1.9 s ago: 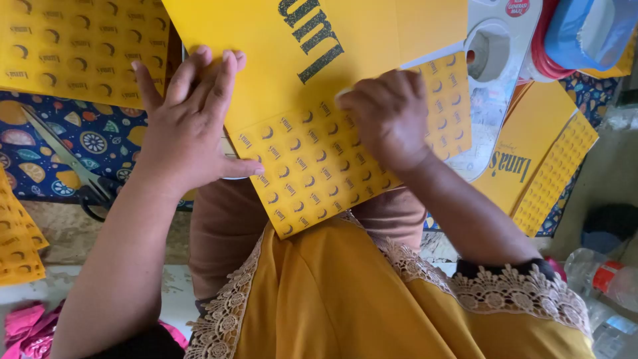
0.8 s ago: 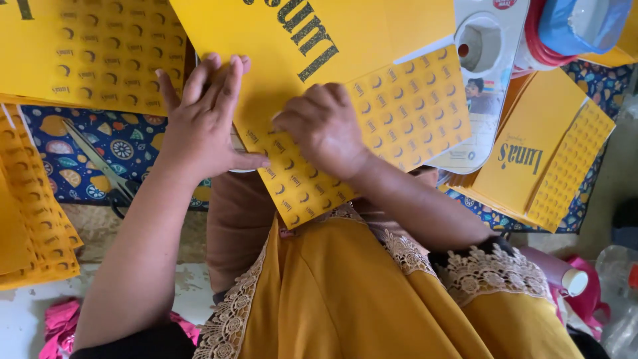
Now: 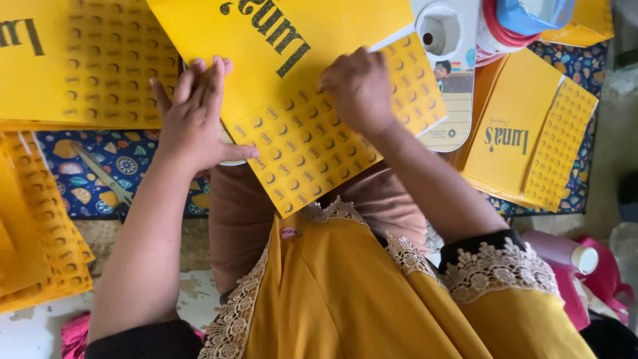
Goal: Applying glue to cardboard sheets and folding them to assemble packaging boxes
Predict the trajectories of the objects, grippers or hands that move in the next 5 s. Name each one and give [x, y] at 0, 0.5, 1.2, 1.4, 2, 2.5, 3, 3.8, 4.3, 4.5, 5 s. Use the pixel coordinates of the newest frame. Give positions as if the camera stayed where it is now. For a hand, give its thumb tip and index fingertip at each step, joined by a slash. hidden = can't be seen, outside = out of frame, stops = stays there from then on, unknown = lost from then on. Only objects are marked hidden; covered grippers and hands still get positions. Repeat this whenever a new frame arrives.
yellow Luna's cardboard sheet: [299, 75] [303, 71] [315, 78] [311, 62] [354, 70] [385, 74] [386, 80] [343, 84] [316, 80] [319, 79] [322, 87]
left hand: [258, 154]/[216, 60] [258, 155]/[217, 62] [257, 151]/[200, 76] [253, 135]/[211, 105] [275, 129]/[240, 93] [281, 166]/[236, 126] [282, 179]/[236, 145] [241, 157]/[194, 118] [238, 140]/[212, 125] [249, 137]/[217, 123] [235, 131]/[220, 128]
right hand: [331, 70]/[321, 85] [298, 87]/[296, 96] [448, 47]/[450, 49] [449, 45]/[449, 38] [450, 47]/[456, 43] [466, 51]/[457, 37] [451, 53]/[452, 62] [455, 64]/[442, 51] [435, 60]/[431, 51] [428, 63]/[425, 57] [423, 61]/[418, 55]

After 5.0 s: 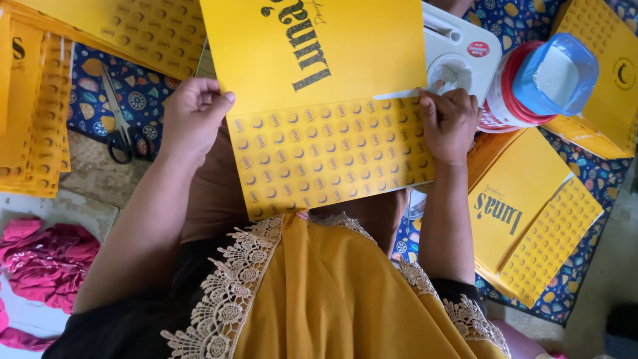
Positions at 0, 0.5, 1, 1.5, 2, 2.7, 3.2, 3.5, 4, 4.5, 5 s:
yellow Luna's cardboard sheet: [324, 85] [325, 86] [322, 79] [298, 76] [298, 72] [303, 71] [298, 69] [293, 65] [289, 66] [285, 74] [283, 65]
small white tissue wad: [451, 82] [451, 82] [451, 82] [451, 82] [442, 81] [437, 68] [437, 68] [437, 68] [437, 68] [437, 68] hidden
left hand: [231, 93]/[220, 86] [246, 103]/[242, 88] [223, 90]/[231, 72] [224, 109]/[225, 75] [225, 103]/[222, 75] [226, 96]/[219, 68] [205, 85]/[219, 78] [201, 77]/[214, 62] [202, 80]/[219, 68] [202, 85]/[205, 64] [185, 64]/[209, 66]
right hand: [424, 97]/[423, 92] [430, 94]/[423, 88] [448, 97]/[431, 95] [455, 97]/[437, 86] [466, 89]/[459, 83] [312, 127]/[332, 88] [250, 151]/[255, 102] [222, 156]/[220, 104] [223, 150]/[216, 101] [463, 87]/[461, 82] [410, 87]/[398, 74]

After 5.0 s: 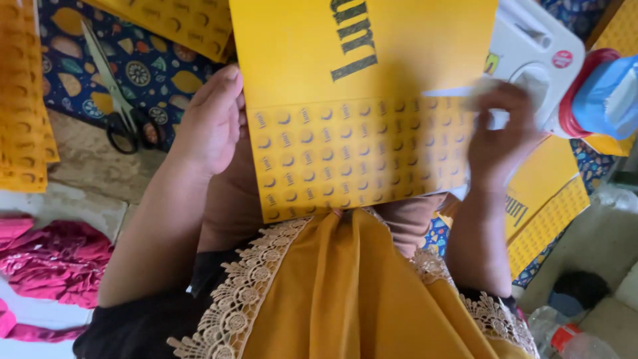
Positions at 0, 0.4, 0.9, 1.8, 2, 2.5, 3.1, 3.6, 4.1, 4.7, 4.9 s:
left hand: [236, 74]/[262, 72] [227, 71]/[264, 70] [231, 81]/[262, 87] [261, 103]/[267, 79] [261, 109]/[267, 74] [265, 102]/[271, 64] [260, 108]/[267, 76] [256, 104]/[262, 83] [230, 77]/[260, 87] [243, 88]/[264, 91] [240, 90]/[258, 87]
right hand: [490, 116]/[484, 104] [285, 121]/[275, 115] [307, 118]/[296, 114] [302, 136]/[270, 115] [334, 131]/[309, 111] [315, 129]/[293, 108] [418, 120]/[405, 96] [367, 120]/[347, 101] [292, 128]/[271, 116] [309, 124]/[286, 108] [295, 126]/[274, 112]

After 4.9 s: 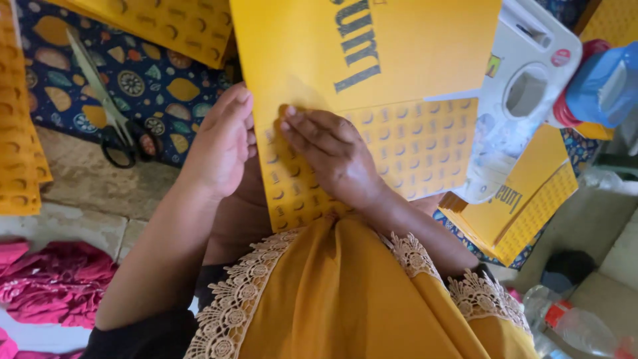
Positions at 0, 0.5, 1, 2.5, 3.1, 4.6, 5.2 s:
yellow Luna's cardboard sheet: [367, 88] [360, 85] [378, 94] outside outside hidden hidden
yellow Luna's cardboard sheet: [523, 197] [523, 197] [523, 197] [523, 197] [523, 197] [523, 197] [569, 257]
left hand: [246, 101]/[262, 96] [232, 89]/[255, 84] [284, 113]/[295, 107] [89, 1]/outside [148, 18]/outside [447, 186]/[484, 156] [443, 232]/[460, 223]
right hand: [308, 138]/[285, 125] [484, 134]/[479, 120] [493, 136]/[493, 118] unknown

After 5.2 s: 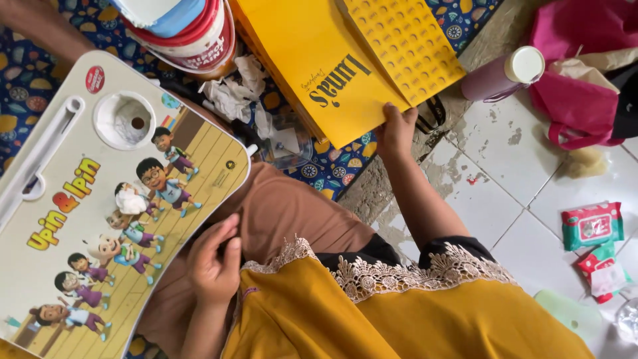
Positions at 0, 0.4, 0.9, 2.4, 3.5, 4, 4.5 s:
yellow Luna's cardboard sheet: [351, 55] [376, 96] [295, 164] [48, 282] [46, 268] [72, 256] [76, 271]
left hand: [237, 240]/[228, 223] [294, 207]/[283, 170] [231, 269]/[210, 221] [147, 316]/[122, 306] [154, 338]/[163, 322] [160, 325]/[163, 319] [168, 331]/[168, 327]
right hand: [388, 104]/[400, 99] [427, 114]/[445, 101] [384, 204]/[396, 177] [189, 274]/[163, 263] [169, 237]/[143, 227] [130, 204]/[109, 159] [151, 222]/[135, 177]

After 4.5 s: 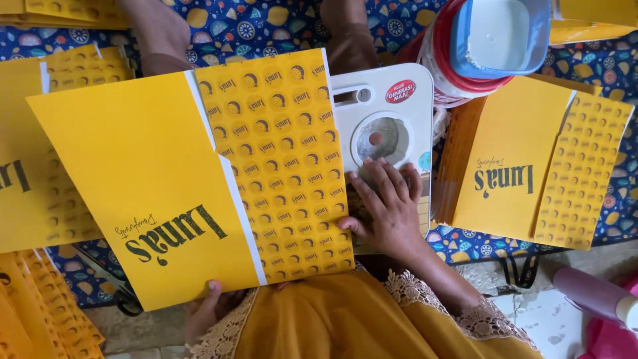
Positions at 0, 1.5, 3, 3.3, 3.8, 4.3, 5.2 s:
yellow Luna's cardboard sheet: [204, 179] [228, 153] [232, 156] [224, 136] [224, 138] [223, 134] hidden
left hand: [216, 282]/[209, 271] [191, 270]/[192, 268] [199, 262]/[188, 257] [190, 268]/[180, 254] [189, 265]/[179, 254] [187, 260]/[178, 256] unknown
right hand: [338, 225]/[352, 175] [361, 213]/[358, 194] [431, 230]/[429, 231] [433, 229]/[428, 224] [462, 224]/[453, 212] [447, 221]/[441, 213] [581, 275]/[612, 284]

